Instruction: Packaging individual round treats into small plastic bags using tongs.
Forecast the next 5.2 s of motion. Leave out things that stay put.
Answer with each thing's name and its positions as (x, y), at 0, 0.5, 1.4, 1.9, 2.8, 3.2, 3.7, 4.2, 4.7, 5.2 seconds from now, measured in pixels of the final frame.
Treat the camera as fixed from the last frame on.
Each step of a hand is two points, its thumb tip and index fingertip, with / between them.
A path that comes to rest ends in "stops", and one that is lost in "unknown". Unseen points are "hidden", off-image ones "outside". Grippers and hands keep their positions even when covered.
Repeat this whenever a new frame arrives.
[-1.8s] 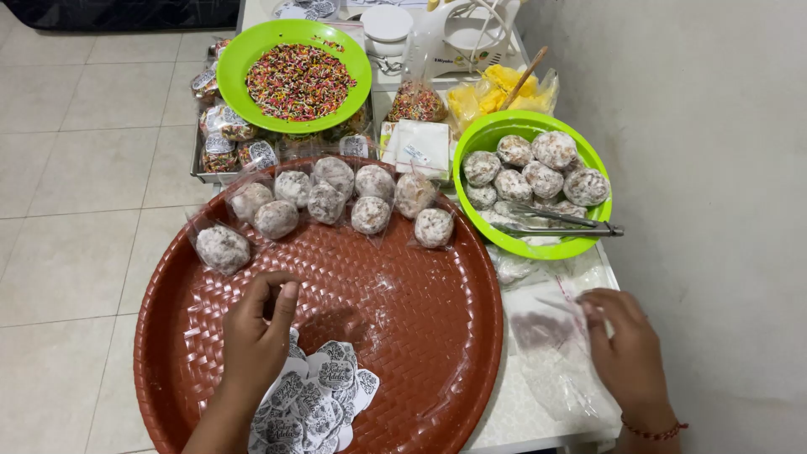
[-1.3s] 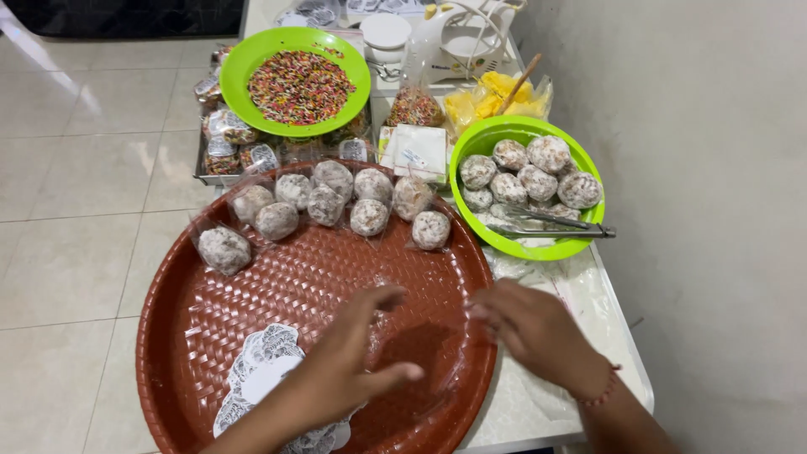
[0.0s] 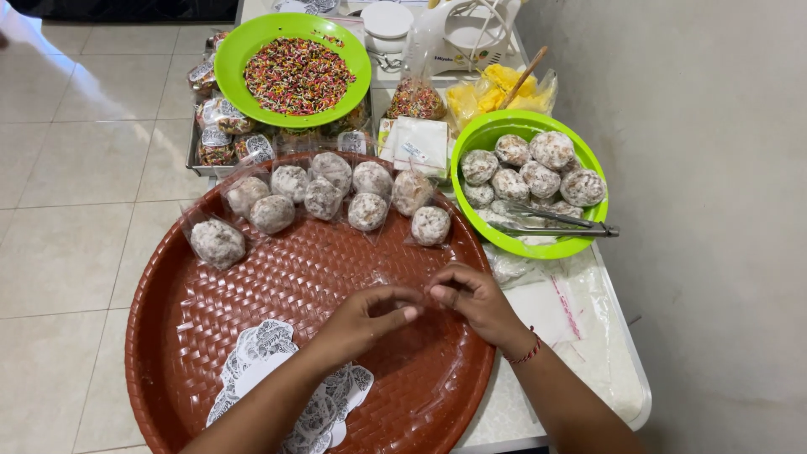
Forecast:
small clear plastic bag: (416, 318) (411, 321) (409, 337) (417, 338) (422, 324) (409, 322) (412, 323) (422, 324) stops
left hand: (414, 311)/(420, 292) (411, 315)/(406, 318) (408, 305)/(416, 296) (409, 303)/(415, 312) (411, 302)/(418, 316) (405, 296)/(419, 299) (435, 339)/(426, 284) (437, 339)/(433, 287) (433, 336)/(430, 292) (440, 347)/(431, 292)
right hand: (433, 287)/(427, 285) (429, 292)/(423, 292) (426, 295)/(422, 303) (474, 292)/(426, 305) (427, 316)/(428, 310) (428, 309)/(428, 310) (417, 323)/(417, 316) (430, 349)/(405, 331) (419, 363)/(398, 329) (418, 368)/(403, 350)

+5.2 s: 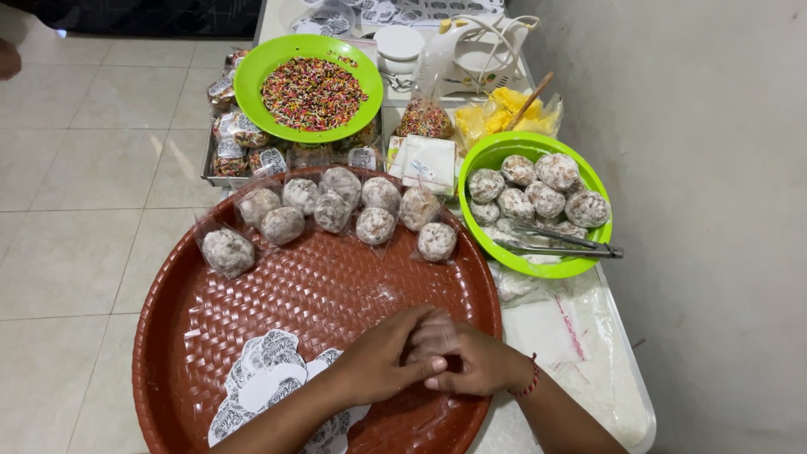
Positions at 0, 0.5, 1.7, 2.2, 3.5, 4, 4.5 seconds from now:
small clear plastic bag: (431, 338) (430, 337) (398, 317) (402, 323) hidden hidden (516, 345)
left hand: (445, 364)/(437, 308) (441, 357)/(435, 310) (390, 303)/(414, 291) (399, 307)/(419, 295) (583, 393)/(531, 373) (587, 432)/(529, 355) (532, 381)/(514, 302)
right hand: (423, 384)/(408, 365) (418, 393)/(416, 376) (712, 336)/(713, 321) (746, 298)/(721, 325) unknown

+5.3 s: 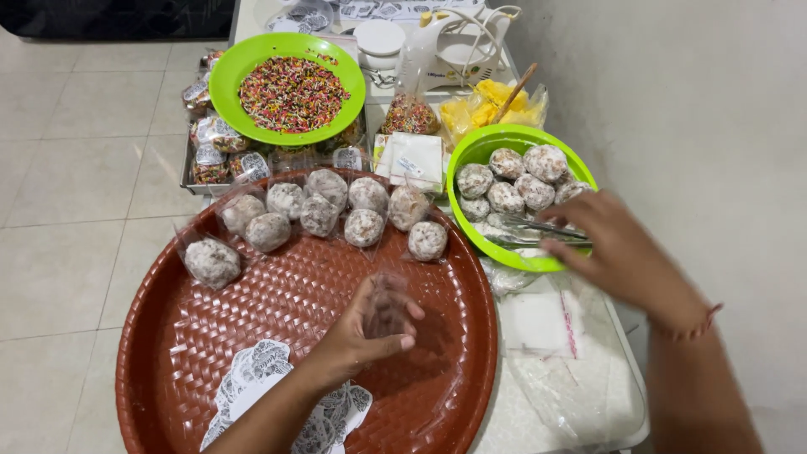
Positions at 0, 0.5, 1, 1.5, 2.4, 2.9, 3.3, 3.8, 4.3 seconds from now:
small clear plastic bag: (388, 309) (399, 322) (404, 325) (403, 327) (385, 310) stops
metal tongs: (536, 233) (536, 233) (536, 233) (536, 233) (541, 232) (561, 220) (608, 173) (594, 172) (565, 222)
round powdered treat: (545, 163) (545, 163) (545, 163) (545, 163) (545, 163) (545, 163) (545, 163) (543, 164) (514, 223)
left hand: (411, 337)/(404, 283) (420, 355)/(421, 296) (419, 364)/(426, 297) (406, 364)/(421, 287) (402, 337)/(405, 303) stops
right hand: (544, 253)/(538, 228) (420, 342)/(404, 301) (420, 365)/(416, 354) (426, 365)/(390, 344) (550, 249)/(547, 220) (583, 238)/(582, 220) (625, 184)/(645, 212) (605, 171)/(609, 192) (589, 230)/(599, 244)

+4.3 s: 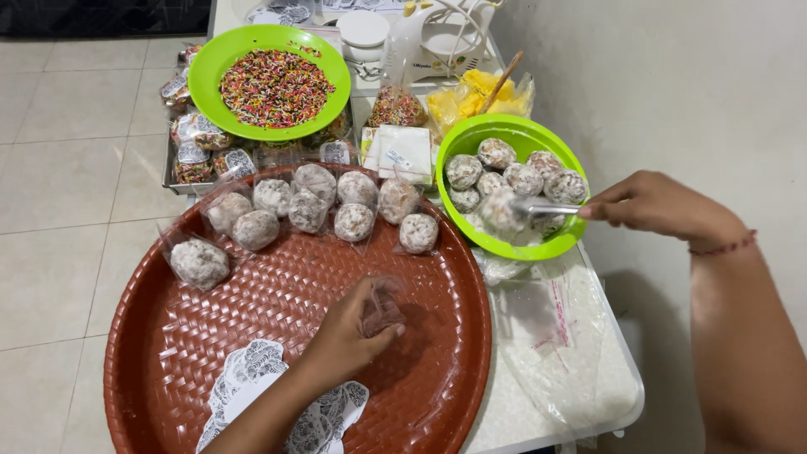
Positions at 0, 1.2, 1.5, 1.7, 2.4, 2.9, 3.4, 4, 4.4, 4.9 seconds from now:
metal tongs: (555, 208) (551, 214) (545, 216) (549, 199) (532, 214) (554, 193) (562, 213) (535, 221) (572, 219) (562, 212)
round powdered treat: (504, 211) (501, 228) (494, 225) (470, 208) (477, 210) (493, 222) (493, 222) (497, 218) (502, 228) (502, 228)
right hand: (578, 215)/(588, 229) (570, 212)/(593, 225) (563, 208)/(613, 219) (566, 198)/(632, 191) (543, 228)/(558, 217) (574, 198)/(577, 196) (579, 216)/(583, 219) (563, 239)/(561, 208) (590, 231)/(589, 224) (582, 206)/(607, 223)

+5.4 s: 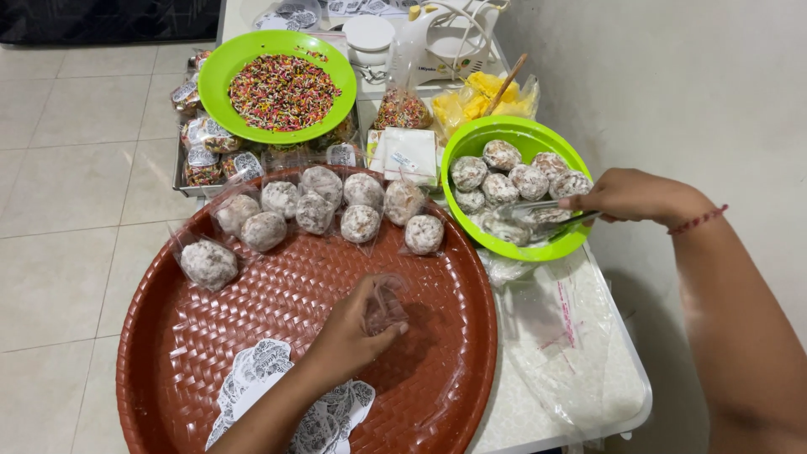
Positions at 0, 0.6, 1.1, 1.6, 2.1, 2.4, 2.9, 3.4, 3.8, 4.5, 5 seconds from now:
small clear plastic bag: (386, 305) (386, 305) (381, 297) (383, 296) (451, 176) (476, 151) (494, 151) (496, 160) (493, 168) (492, 156) (505, 177)
metal tongs: (552, 216) (530, 220) (560, 221) (571, 224) (564, 177) (574, 176) (576, 180) (568, 183) (560, 201) (561, 226) (582, 208)
round powdered treat: (506, 227) (498, 222) (511, 219) (514, 212) (513, 150) (531, 141) (532, 147) (524, 153) (512, 180) (501, 218) (501, 218)
left hand: (401, 331)/(402, 290) (401, 332)/(401, 292) (400, 324)/(396, 282) (403, 321)/(398, 280) (446, 206)/(447, 170) (459, 176)/(463, 140) (477, 180)/(477, 147) (473, 191)/(485, 149) (459, 183)/(484, 148) (461, 178)/(480, 148) (461, 191)/(491, 160)
right hand: (558, 202)/(599, 223) (547, 216)/(594, 222) (572, 227)/(584, 232) (586, 232)/(591, 242) (598, 201)/(587, 208) (603, 202)/(593, 209) (603, 210)/(596, 204) (595, 213)/(592, 207) (592, 225)/(586, 219) (575, 242)/(581, 233) (594, 226)/(598, 214)

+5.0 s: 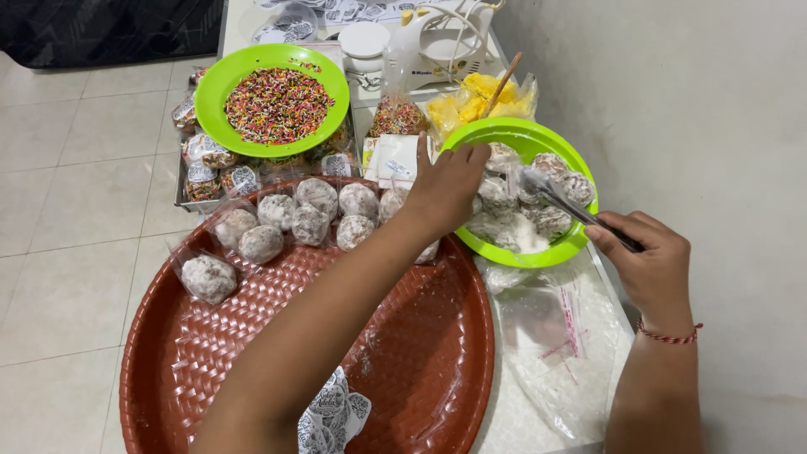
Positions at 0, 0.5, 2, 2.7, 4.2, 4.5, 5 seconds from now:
small clear plastic bag: (497, 183) (514, 216) (519, 221) (518, 223) (489, 212) (472, 193) (351, 245)
metal tongs: (577, 212) (544, 232) (548, 229) (551, 221) (518, 219) (539, 218) (567, 219)
round powdered treat: (489, 224) (510, 234) (517, 234) (518, 234) (492, 225) (462, 194) (339, 247)
left hand: (452, 198)/(482, 165) (484, 205)/(509, 188) (501, 203)/(521, 185) (524, 245)/(508, 191) (478, 171)/(474, 173) (439, 158)/(442, 159) (306, 217)/(329, 223)
right hand: (590, 231)/(595, 218) (540, 243)/(547, 224) (545, 241)/(553, 224) (552, 237)/(561, 220) (527, 237)/(539, 219) (553, 240)/(560, 215) (578, 240)/(590, 225)

